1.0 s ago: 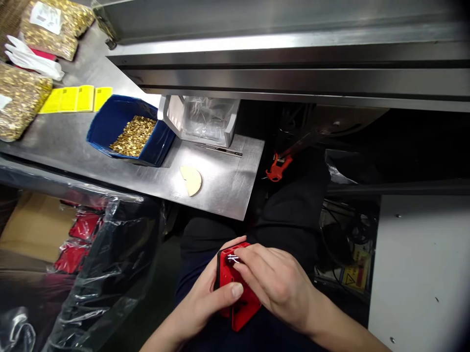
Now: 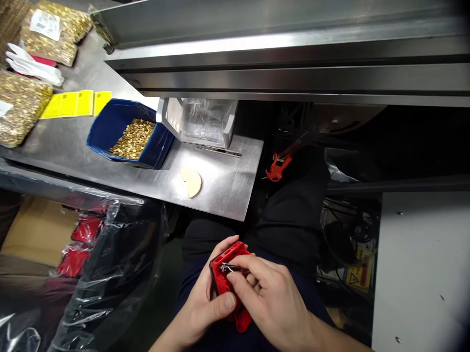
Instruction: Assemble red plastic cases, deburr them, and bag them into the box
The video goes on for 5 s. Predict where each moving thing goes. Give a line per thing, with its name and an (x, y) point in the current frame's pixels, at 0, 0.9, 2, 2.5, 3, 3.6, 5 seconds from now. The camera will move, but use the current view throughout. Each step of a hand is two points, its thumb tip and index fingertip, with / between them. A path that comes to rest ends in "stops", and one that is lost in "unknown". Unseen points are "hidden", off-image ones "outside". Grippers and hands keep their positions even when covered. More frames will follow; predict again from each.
red and black plastic case: (232, 286) (234, 311) (220, 291) (205, 273) (195, 249) (196, 248) (211, 244)
small metal clippers: (230, 268) (229, 273) (235, 192) (238, 196) (222, 183) stops
left hand: (231, 298)/(235, 239) (223, 296)/(242, 258) (213, 333)/(231, 244) (192, 275)/(203, 228) (183, 231)/(209, 228) (186, 228)/(200, 233) (213, 256)/(206, 223)
right hand: (234, 276)/(226, 268) (238, 283)/(227, 272) (235, 197)/(237, 192) (235, 198)/(232, 196) (222, 190)/(221, 182) (201, 253)/(190, 248) (217, 235)/(218, 252)

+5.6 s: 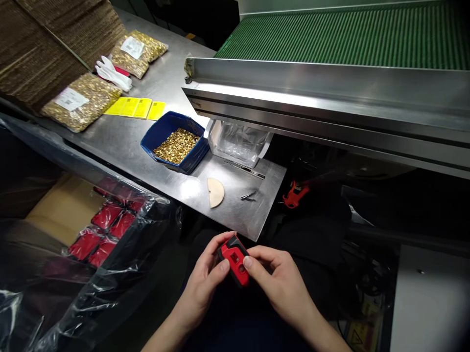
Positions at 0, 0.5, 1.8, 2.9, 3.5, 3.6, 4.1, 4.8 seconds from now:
red and black plastic case: (235, 260) (230, 256) (242, 275) (240, 272) (241, 278) (240, 268) (238, 248) (204, 284)
left hand: (232, 258)/(233, 236) (238, 262)/(231, 234) (229, 245)/(245, 257) (236, 247)/(241, 246) (234, 245)/(242, 249) (230, 243)/(235, 248) (214, 239)/(224, 230) (181, 256)/(211, 246)
right hand: (242, 260)/(232, 262) (244, 256)/(237, 245) (242, 254)/(240, 263) (239, 261)/(236, 264) (248, 247)/(237, 258) (254, 244)/(239, 254) (253, 244)/(240, 244) (203, 197)/(214, 181)

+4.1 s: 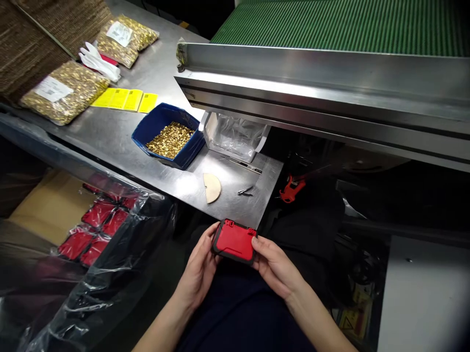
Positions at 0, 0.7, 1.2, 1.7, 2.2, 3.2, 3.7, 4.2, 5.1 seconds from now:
red and black plastic case: (235, 242) (201, 279) (206, 280) (221, 282) (221, 281) (224, 283) (227, 282) (223, 284) (218, 285)
beige half-round pad: (212, 188) (206, 185) (238, 251) (242, 275) (229, 286) (234, 281) (234, 292) (242, 283) (237, 281)
left hand: (210, 234)/(221, 225) (177, 252)/(208, 242) (195, 249)/(218, 245) (215, 246)/(233, 249) (217, 245)/(235, 252) (225, 245)/(238, 254) (224, 244)/(237, 253) (216, 244)/(234, 254) (213, 248)/(227, 254)
right hand: (250, 237)/(237, 238) (199, 193)/(210, 177) (236, 260)/(232, 254) (246, 290)/(249, 288) (242, 297)/(244, 291) (244, 293)/(247, 289) (243, 294)/(247, 290) (240, 288)/(244, 287) (234, 288)/(238, 288)

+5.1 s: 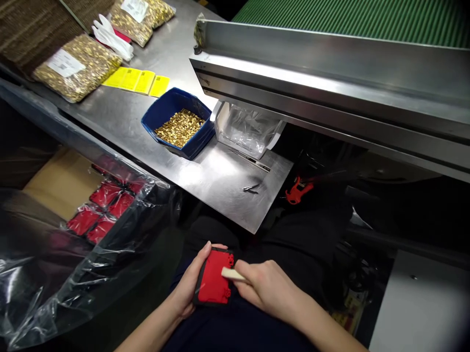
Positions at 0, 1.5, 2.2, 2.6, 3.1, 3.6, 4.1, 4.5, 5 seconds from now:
red and black plastic case: (214, 277) (214, 279) (207, 279) (210, 274) (208, 274) (188, 261) (181, 244) (181, 250) (183, 251)
beige half-round pad: (234, 276) (231, 291) (224, 289) (221, 279) (227, 277) (207, 179) stops
orange air blow gun: (298, 191) (298, 191) (298, 191) (298, 191) (298, 191) (298, 191) (290, 193) (261, 260) (217, 260)
left hand: (213, 241)/(225, 247) (217, 246)/(231, 249) (210, 246)/(226, 249) (211, 243)/(225, 247) (210, 243)/(221, 243) (178, 240)/(201, 236) (168, 226)/(188, 222) (177, 231)/(186, 229) (189, 235)/(192, 229)
right hand: (230, 282)/(235, 282) (239, 294)/(243, 290) (231, 298)/(235, 293) (228, 286)/(234, 282) (226, 284)/(231, 277) (228, 183)/(235, 175) (302, 192)/(292, 184) (267, 257)/(265, 250) (227, 264)/(230, 259)

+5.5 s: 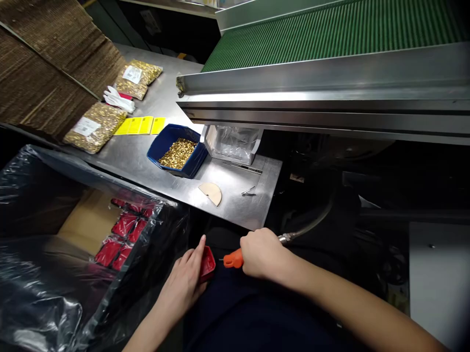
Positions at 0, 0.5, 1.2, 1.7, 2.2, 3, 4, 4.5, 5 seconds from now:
red and black plastic case: (206, 264) (188, 264) (239, 222) (241, 216) stops
orange air blow gun: (235, 259) (246, 276) (286, 186) (295, 181) stops
small clear plastic bag: hidden hidden hidden hidden hidden (263, 208) (264, 214) (270, 243) (284, 236)
left hand: (206, 280)/(206, 240) (186, 246)/(195, 240) (241, 218)/(233, 204) (238, 207)/(235, 199) (223, 228)/(222, 218) (245, 194)/(245, 193) (249, 205)/(252, 207) (263, 225)/(267, 231) (277, 233)/(274, 230)
right hand: (239, 264)/(245, 258) (257, 273)/(258, 264) (287, 188)/(285, 179) (260, 175)/(257, 167) (226, 148)/(229, 144) (303, 216)/(288, 220) (281, 213)/(278, 219) (281, 233)/(265, 237) (271, 234)/(286, 240)

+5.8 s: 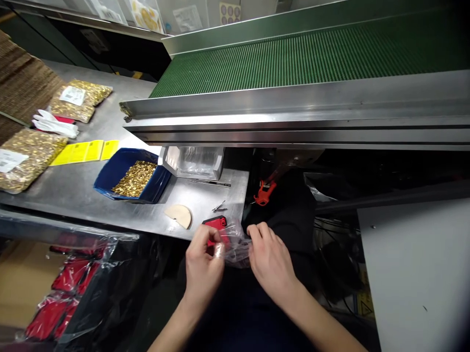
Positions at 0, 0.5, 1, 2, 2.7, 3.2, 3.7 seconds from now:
red and black plastic case: (216, 233) (216, 233) (214, 234) (211, 279) (231, 261) (234, 262) (223, 262)
small clear plastic bag: (235, 244) (218, 262) (199, 272) (202, 261) (220, 252) (226, 251) (221, 261)
left hand: (220, 244)/(217, 246) (199, 274)/(195, 280) (187, 274)/(177, 295) (195, 252)/(200, 268) (212, 262)/(214, 264) (228, 257)/(230, 263) (249, 278)/(256, 284)
right hand: (255, 242)/(251, 242) (234, 250)/(236, 253) (200, 259)/(202, 242) (231, 300)/(225, 303) (231, 266)/(230, 268) (233, 266)/(231, 268) (235, 271)/(237, 282)

